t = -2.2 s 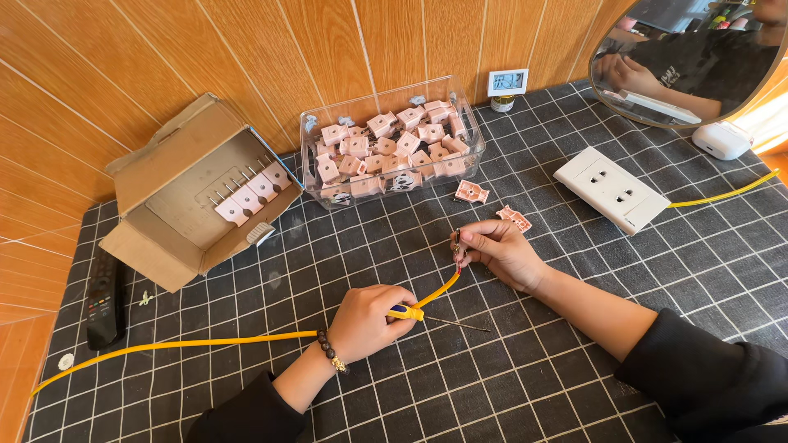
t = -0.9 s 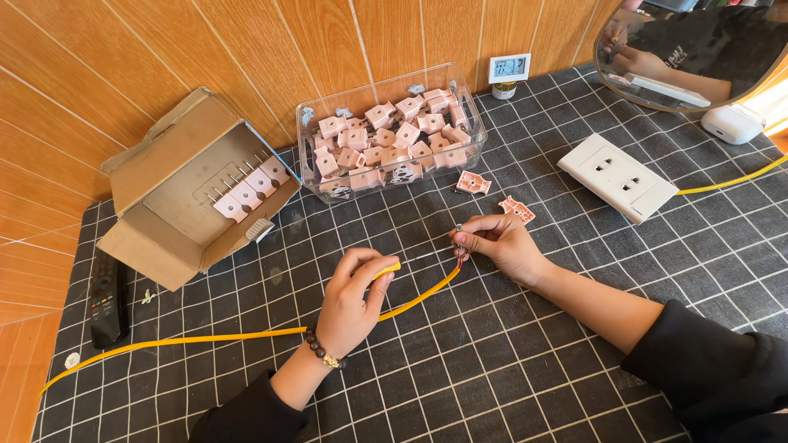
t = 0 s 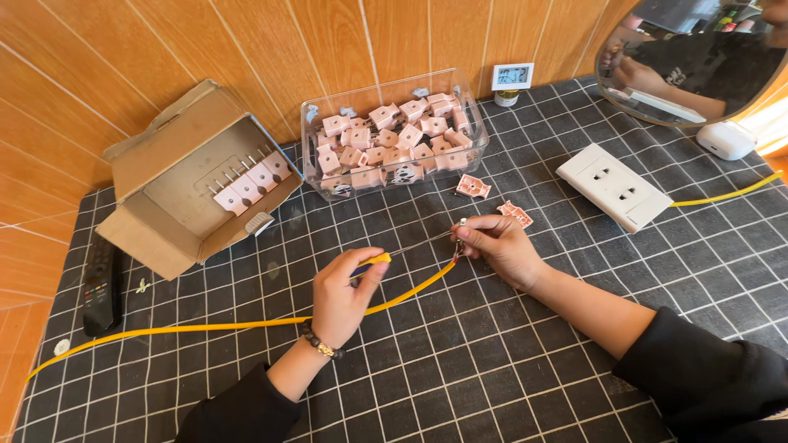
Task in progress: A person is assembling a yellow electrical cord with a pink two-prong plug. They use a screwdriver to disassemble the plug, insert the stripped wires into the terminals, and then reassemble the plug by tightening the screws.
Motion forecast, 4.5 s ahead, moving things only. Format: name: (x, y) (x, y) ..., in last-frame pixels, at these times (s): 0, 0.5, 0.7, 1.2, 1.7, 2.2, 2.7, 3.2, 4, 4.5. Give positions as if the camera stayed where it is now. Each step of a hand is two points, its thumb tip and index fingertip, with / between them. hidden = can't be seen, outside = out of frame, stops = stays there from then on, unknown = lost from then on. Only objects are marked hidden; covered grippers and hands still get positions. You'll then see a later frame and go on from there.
yellow and blue screwdriver: (389, 256) (395, 263) (396, 263) (394, 262) (393, 270) (399, 284) (385, 267) (416, 326) (416, 326) (404, 312)
yellow cord with stripped wire ends: (246, 325) (248, 321) (249, 320) (249, 321) (246, 324) (245, 323) (231, 305) stops
pink plug base half: (515, 214) (515, 214) (515, 214) (515, 214) (515, 214) (515, 214) (515, 214) (515, 214) (507, 214) (478, 225)
metal plug prong: (458, 245) (460, 244) (459, 244) (458, 245) (456, 246) (476, 231) (459, 276) (441, 325) (435, 311) (425, 295)
metal plug prong: (462, 224) (463, 226) (462, 226) (456, 230) (459, 229) (465, 240) stops
left hand: (382, 259)/(383, 249) (392, 270)/(392, 256) (392, 270)/(394, 258) (384, 261)/(392, 255) (386, 264)/(393, 268) (398, 294)/(398, 282) (379, 271)/(383, 253) (418, 311)/(429, 300) (416, 309)/(416, 308) (410, 299)/(413, 296)
right hand: (456, 231)/(451, 229) (458, 231)/(453, 230) (458, 232)/(452, 230) (453, 235)/(451, 234) (453, 236)/(452, 236) (477, 209)/(468, 220) (445, 248)/(443, 244) (424, 324)/(422, 314) (501, 232)/(509, 199) (462, 244)/(464, 229)

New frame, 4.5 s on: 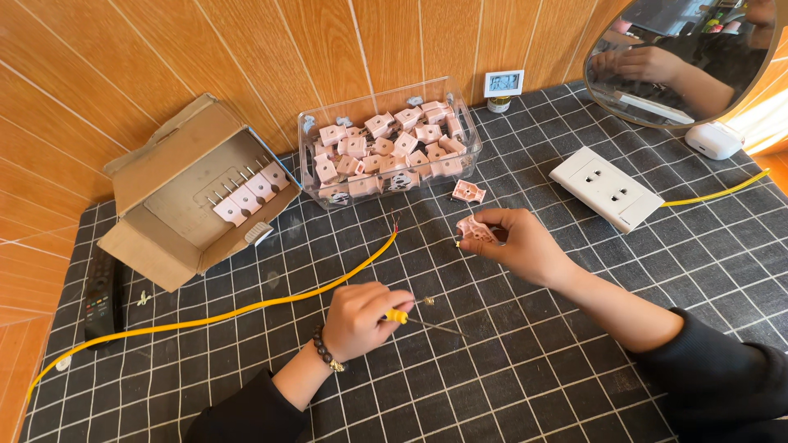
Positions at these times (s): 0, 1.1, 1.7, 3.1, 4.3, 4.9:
yellow and blue screwdriver: (405, 317) (401, 310) (413, 321) (397, 278) (406, 280) (409, 285)
pink plug base half: (475, 230) (450, 278) (442, 294) (466, 233) (466, 242) (462, 246)
metal plug prong: (425, 300) (418, 288) (426, 298) hidden (452, 232) (449, 236)
left hand: (410, 305)/(413, 302) (402, 293)/(408, 292) (409, 304)/(416, 305) (402, 286)/(399, 263) (398, 291)/(401, 276) (405, 297)/(406, 284)
right hand: (460, 249)/(462, 234) (437, 290)/(437, 280) (430, 311)/(419, 290) (461, 235)/(455, 219) (459, 246)/(452, 227) (459, 251)/(448, 232)

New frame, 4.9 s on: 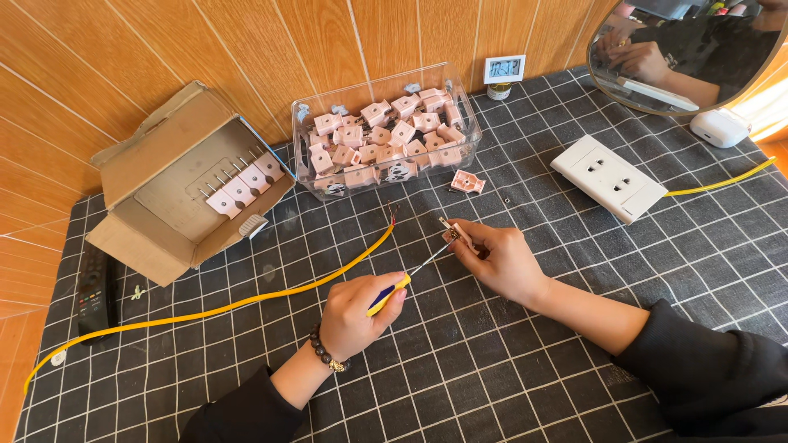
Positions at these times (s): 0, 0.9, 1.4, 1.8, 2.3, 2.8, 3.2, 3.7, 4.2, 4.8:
yellow and blue screwdriver: (408, 278) (405, 271) (408, 271) (408, 270) (404, 272) (405, 275) (404, 271) (400, 267) (387, 275) (392, 275)
pink plug base half: (462, 237) (466, 236) (465, 238) (465, 239) (465, 240) (465, 242) (467, 235) (472, 222) (460, 242) (456, 249)
metal plug prong: (462, 236) (462, 236) (462, 236) (462, 236) (462, 236) (462, 236) (462, 236) (462, 236) (441, 251) (418, 267)
left hand: (403, 290)/(405, 277) (402, 281)/(405, 266) (398, 283)/(410, 274) (398, 283)/(413, 274) (400, 285)/(398, 262) (404, 284)/(407, 271) (401, 280)/(406, 264) (395, 274)/(402, 258) (398, 275)/(406, 255) (403, 282)/(410, 262)
right hand: (458, 242)/(448, 223) (458, 242)/(452, 224) (458, 243)/(451, 227) (458, 244)/(453, 226) (460, 246)/(454, 225) (460, 247)/(453, 228) (460, 242)/(452, 226) (465, 213)/(457, 223) (457, 235)/(436, 243) (456, 241)/(436, 253)

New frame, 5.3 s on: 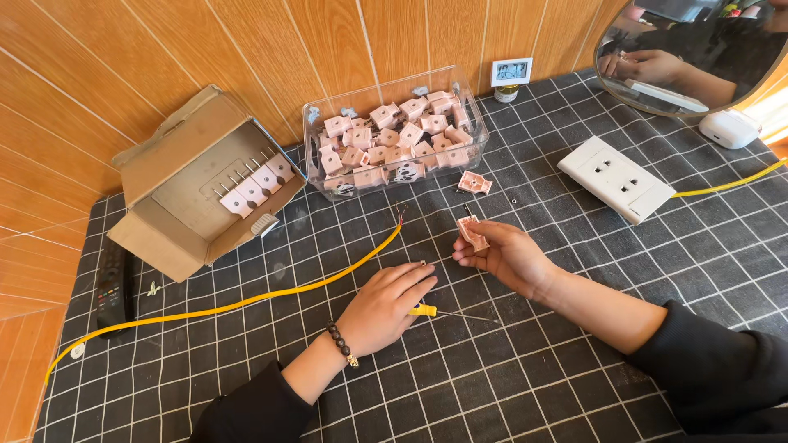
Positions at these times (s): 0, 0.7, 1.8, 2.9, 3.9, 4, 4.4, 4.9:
yellow and blue screwdriver: (433, 311) (427, 299) (404, 278) (424, 306) (408, 266) stops
pink plug base half: (473, 234) (457, 247) (445, 282) (444, 296) (469, 228) stops
metal plug prong: (453, 227) (451, 228) hidden hidden (469, 213) (468, 214) (464, 217) (462, 217)
metal plug prong: hidden hidden (420, 281) (426, 284) (460, 216) (459, 216) stops
left hand: (415, 308)/(434, 282) (404, 295)/(413, 290) (406, 282)/(412, 277) (411, 296)/(426, 290) (399, 278)/(398, 267) (395, 277)/(396, 265) (399, 280)/(400, 273) (400, 289)/(397, 275)
right hand: (470, 221)/(455, 235) (449, 243)/(443, 251) (437, 277)/(432, 288) (438, 304)/(436, 309) (462, 229)/(457, 220) (462, 232)/(457, 218) (458, 236)/(458, 222) (460, 240)/(455, 238)

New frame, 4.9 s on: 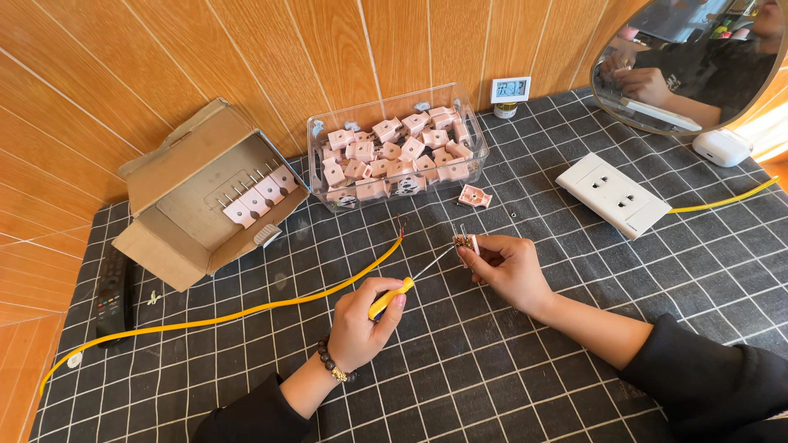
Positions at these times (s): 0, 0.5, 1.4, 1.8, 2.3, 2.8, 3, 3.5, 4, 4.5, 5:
yellow and blue screwdriver: (409, 283) (410, 280) (409, 276) (409, 279) (406, 278) (400, 262) (391, 265) stops
pink plug base half: (468, 246) (468, 246) (467, 248) (467, 250) (467, 248) (474, 225) (474, 226) (453, 277) (466, 252) (456, 261) (454, 268)
pink plug cover half: (474, 197) (474, 197) (474, 197) (474, 197) (474, 197) (474, 197) (472, 194) (456, 247) (433, 272) (430, 297) (422, 298)
metal plug prong: (464, 230) (463, 232) (460, 235) (460, 237) (461, 233) (473, 213) (468, 213) (439, 263) (464, 231) (458, 238) (455, 245)
metal plug prong: (456, 231) (456, 233) (454, 236) (454, 238) (454, 234) (463, 214) (461, 217) (435, 269) (454, 234) (448, 239) (444, 248)
left hand: (403, 302)/(400, 287) (402, 298)/(400, 282) (408, 290)/(405, 276) (402, 289)/(412, 289) (405, 286)/(411, 271) (388, 282)/(403, 269) (382, 291)/(398, 273) (385, 286)/(393, 268) (430, 319)/(437, 289) (432, 319)/(434, 299) (432, 318)/(422, 302)
right hand: (462, 253)/(457, 251) (461, 251)/(468, 263) (462, 254)/(467, 263) (464, 256)/(465, 249) (464, 254)/(464, 246) (468, 230)/(475, 230) (467, 229)/(479, 229) (448, 281)/(456, 287) (462, 241)/(451, 255) (451, 255)/(444, 266) (447, 261)/(438, 270)

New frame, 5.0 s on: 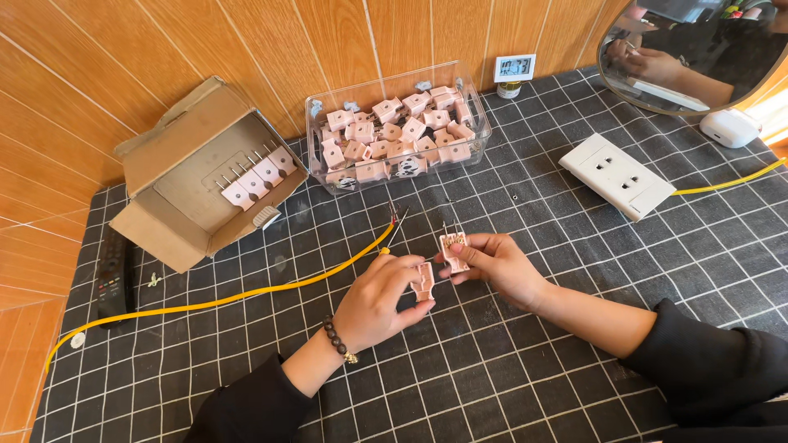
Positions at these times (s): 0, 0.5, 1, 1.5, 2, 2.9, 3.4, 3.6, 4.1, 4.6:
pink plug base half: (454, 251) (449, 264) (440, 269) (439, 273) (441, 271) (441, 272) (435, 289) (431, 290) (425, 283) (425, 274)
metal plug prong: (456, 228) (448, 240) (439, 242) (439, 248) (440, 244) hidden hidden hidden hidden hidden
metal plug prong: (445, 230) (437, 242) (430, 244) (430, 248) (430, 244) hidden hidden hidden hidden hidden
left hand: (432, 300)/(423, 285) (423, 288)/(422, 252) (428, 290)/(431, 260) (428, 289)/(437, 264) (427, 289)/(437, 264) (431, 290)/(440, 270) (421, 281)/(417, 295) (423, 284)/(423, 289) (418, 276)/(418, 286) (416, 269)/(419, 278)
right hand: (448, 244)/(438, 252) (441, 260)/(433, 261) (443, 264)/(425, 260) (438, 283)/(424, 262) (437, 279)/(425, 254) (445, 268)/(425, 252) (436, 301)/(422, 264) (435, 299)/(420, 255) (442, 199)/(441, 191) (442, 221)/(440, 217)

